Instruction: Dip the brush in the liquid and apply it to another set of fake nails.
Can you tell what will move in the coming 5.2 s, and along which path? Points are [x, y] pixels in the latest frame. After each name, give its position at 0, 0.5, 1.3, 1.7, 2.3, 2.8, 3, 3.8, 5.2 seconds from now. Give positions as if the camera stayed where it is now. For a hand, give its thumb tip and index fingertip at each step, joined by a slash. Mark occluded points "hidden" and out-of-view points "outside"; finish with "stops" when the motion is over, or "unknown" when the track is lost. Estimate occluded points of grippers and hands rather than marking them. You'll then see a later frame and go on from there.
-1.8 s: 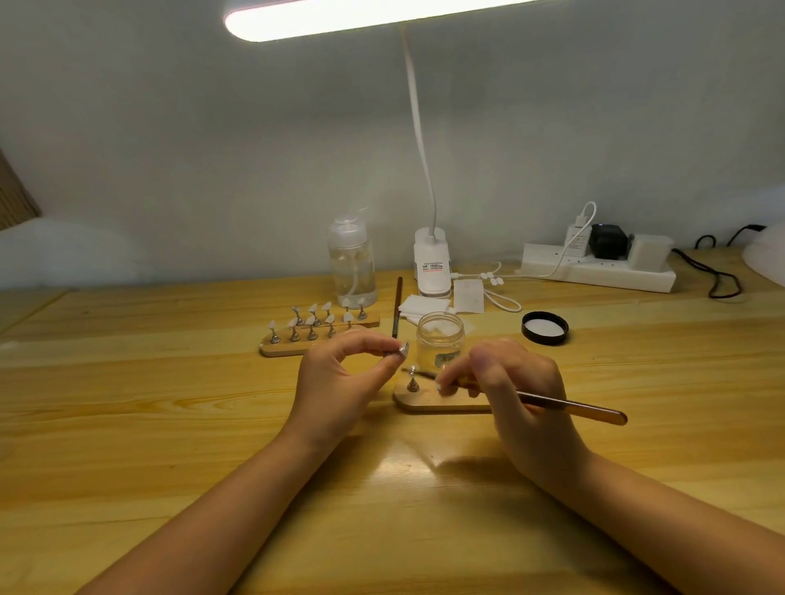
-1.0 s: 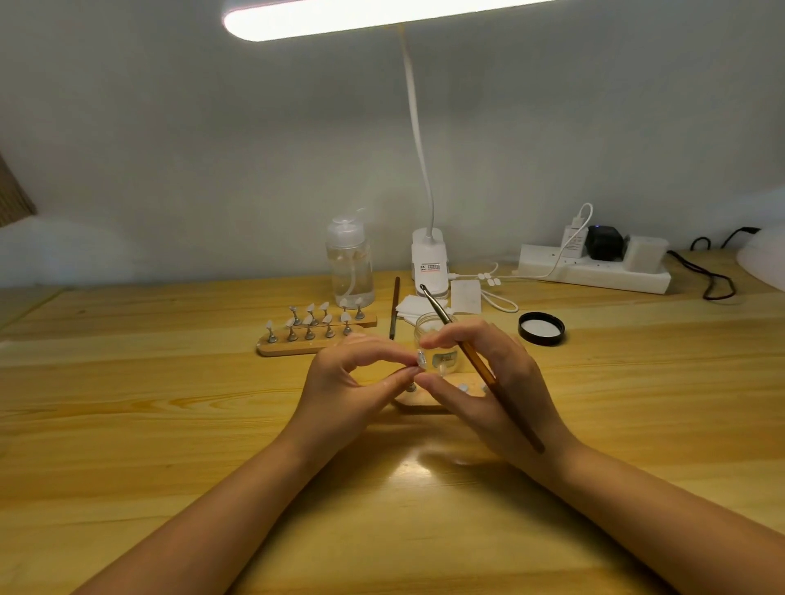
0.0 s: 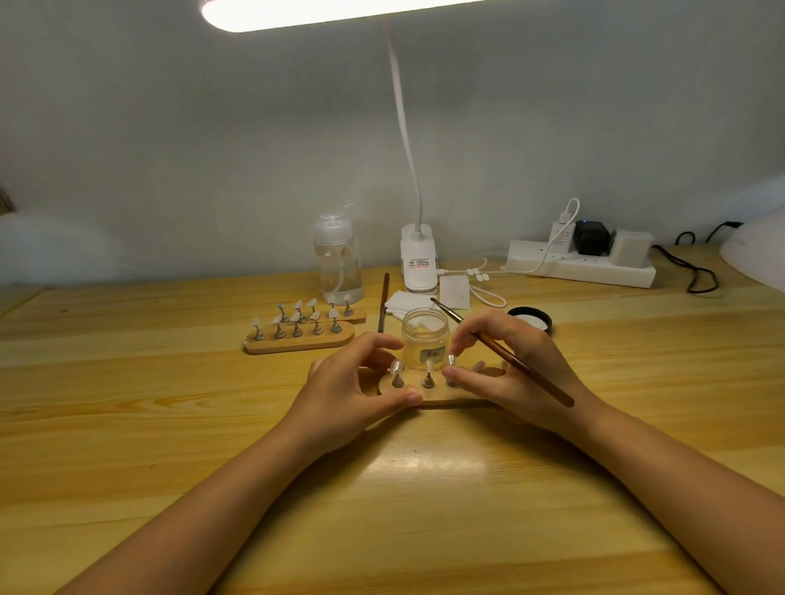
copper-handled nail brush: [503, 352] [503, 355] [502, 365] [501, 360] [472, 379] [513, 355] [529, 326] [450, 279] [522, 267]
fake nail on metal peg: [476, 378] [476, 378] [467, 368] [462, 362] [425, 367] [396, 337] [387, 340] stops
left hand: [430, 399]/[415, 344] [421, 402]/[413, 349] [413, 401]/[404, 348] [422, 399]/[407, 339] [423, 378]/[430, 366] [407, 357]/[398, 326] [392, 346]/[398, 324] [388, 351]/[396, 333] [385, 350]/[393, 330]
right hand: [440, 368]/[447, 340] [441, 374]/[452, 341] [457, 370]/[459, 355] [452, 357]/[458, 342] [417, 371]/[428, 350] [470, 318]/[443, 309] [495, 296]/[464, 296] [401, 276]/[427, 296] [487, 238]/[495, 268]

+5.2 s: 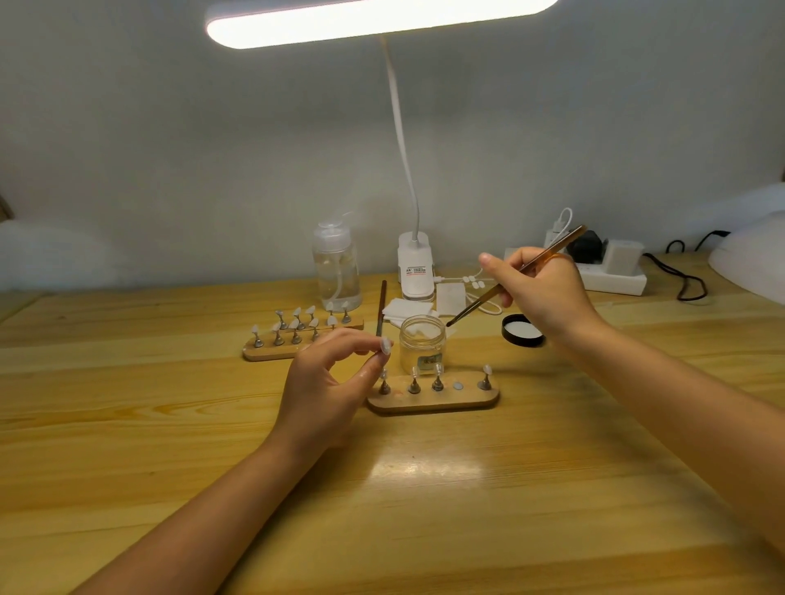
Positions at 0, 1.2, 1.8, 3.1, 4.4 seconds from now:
copper-handled nail brush: [516, 276] [513, 372] [501, 394] [508, 377] [511, 386]
right hand: [482, 248]/[491, 277] [457, 340]/[451, 344] [463, 347]/[430, 362] [471, 336]/[434, 363] [469, 334]/[434, 358]

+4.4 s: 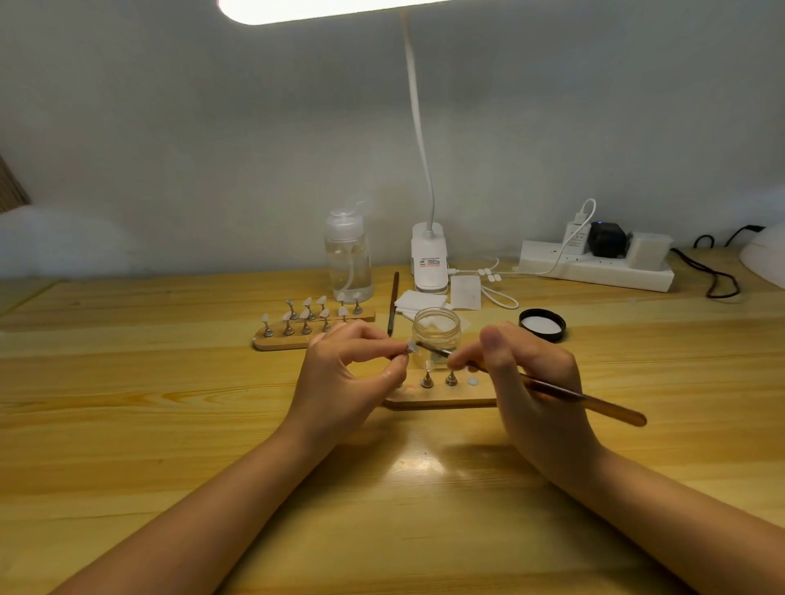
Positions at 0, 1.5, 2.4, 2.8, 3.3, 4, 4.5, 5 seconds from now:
copper-handled nail brush: [532, 383] [541, 378] [521, 397] [527, 393] [517, 382] stops
right hand: [488, 327]/[449, 351] [488, 324]/[458, 361] [472, 345]/[439, 365] [483, 337]/[443, 363] [480, 332]/[441, 342] [485, 331]/[438, 351] [484, 339]/[439, 367] [486, 327]/[441, 347]

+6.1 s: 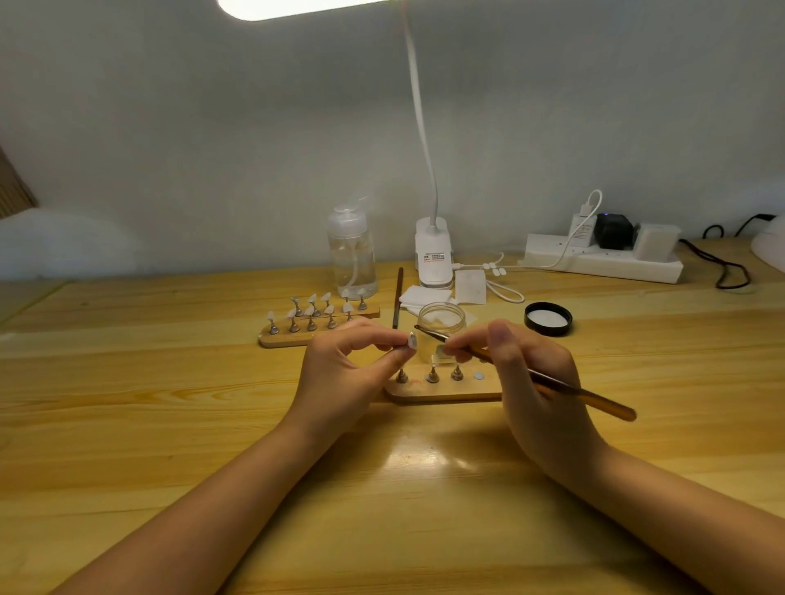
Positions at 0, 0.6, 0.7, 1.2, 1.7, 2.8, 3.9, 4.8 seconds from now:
copper-handled nail brush: [526, 372] [524, 376] [528, 377] [519, 374] [524, 375] [542, 369] [525, 367] [541, 379]
right hand: [498, 321]/[449, 338] [490, 325]/[445, 353] [496, 325]/[447, 358] [491, 327]/[446, 349] [494, 326]/[448, 352] [510, 320]/[464, 340] [491, 319]/[449, 339] [507, 321]/[458, 354]

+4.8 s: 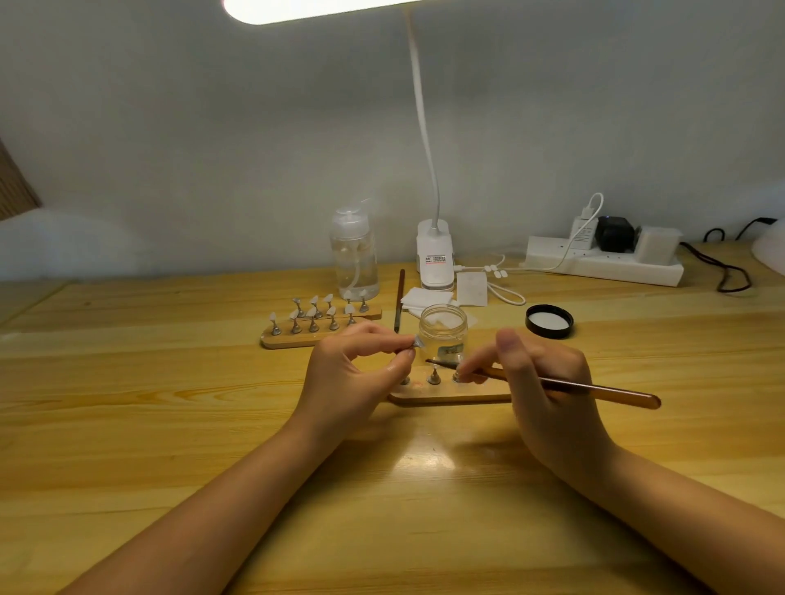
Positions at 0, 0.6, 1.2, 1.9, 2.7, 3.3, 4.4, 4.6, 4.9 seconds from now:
copper-handled nail brush: [543, 382] [535, 379] [529, 377] [534, 372] [559, 365] [502, 368] [550, 350] [541, 356] [540, 359]
fake nail on metal peg: [417, 343] [417, 346] [419, 343] [418, 345] [418, 341] [438, 366] [490, 358] [486, 366] [485, 368]
left hand: [412, 353]/[419, 328] [411, 353]/[419, 330] [417, 349]/[427, 324] [416, 354]/[424, 329] [418, 353]/[425, 330] [439, 369]/[445, 350] [443, 397]/[431, 324] stops
right hand: [510, 324]/[460, 357] [503, 327]/[458, 356] [502, 326]/[456, 348] [504, 318]/[455, 346] [539, 312]/[487, 301] [434, 380]/[446, 330] [485, 361]/[492, 334] [481, 368]/[485, 343] [480, 374]/[484, 346]

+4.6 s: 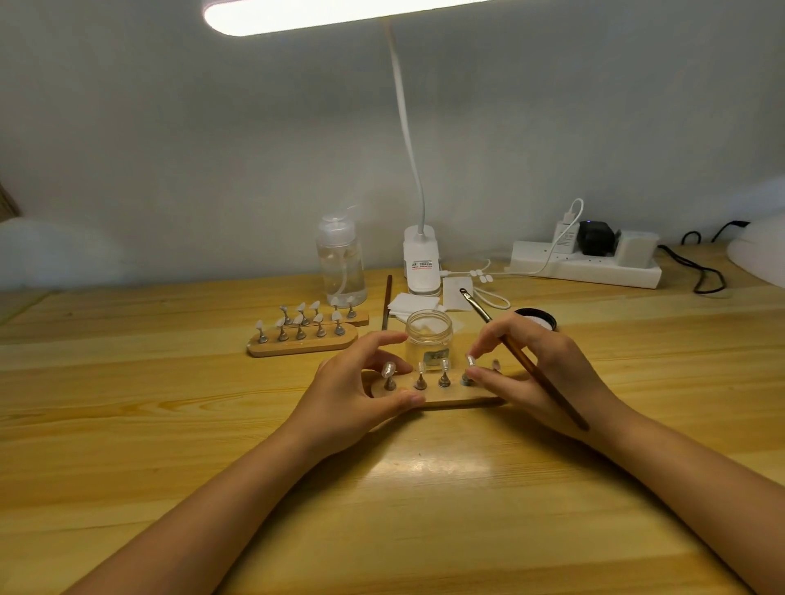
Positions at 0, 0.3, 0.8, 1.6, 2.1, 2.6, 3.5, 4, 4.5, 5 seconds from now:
copper-handled nail brush: [524, 359] [522, 362] [537, 360] [498, 375] [481, 390] [547, 290] [489, 263] [530, 259] [510, 365] [503, 381]
fake nail on metal peg: [495, 367] [495, 367] [496, 365] [443, 360] [406, 363] [384, 348] [380, 344] [383, 344] [389, 343] [390, 347]
left hand: [427, 400]/[417, 329] [426, 400]/[416, 331] [422, 398]/[413, 333] [436, 389]/[441, 353] [416, 373]/[424, 345] [396, 356]/[404, 340] [393, 354]/[401, 339] [394, 354]/[402, 338] [393, 354]/[404, 331] [394, 355]/[403, 331]
right hand: [466, 372]/[469, 348] [464, 379]/[468, 351] [481, 374]/[486, 353] [432, 373]/[445, 349] [433, 371]/[431, 358] [518, 258]/[474, 270] [453, 236]/[473, 267] [498, 228]/[508, 257] [440, 339]/[437, 337] [440, 339]/[424, 350]

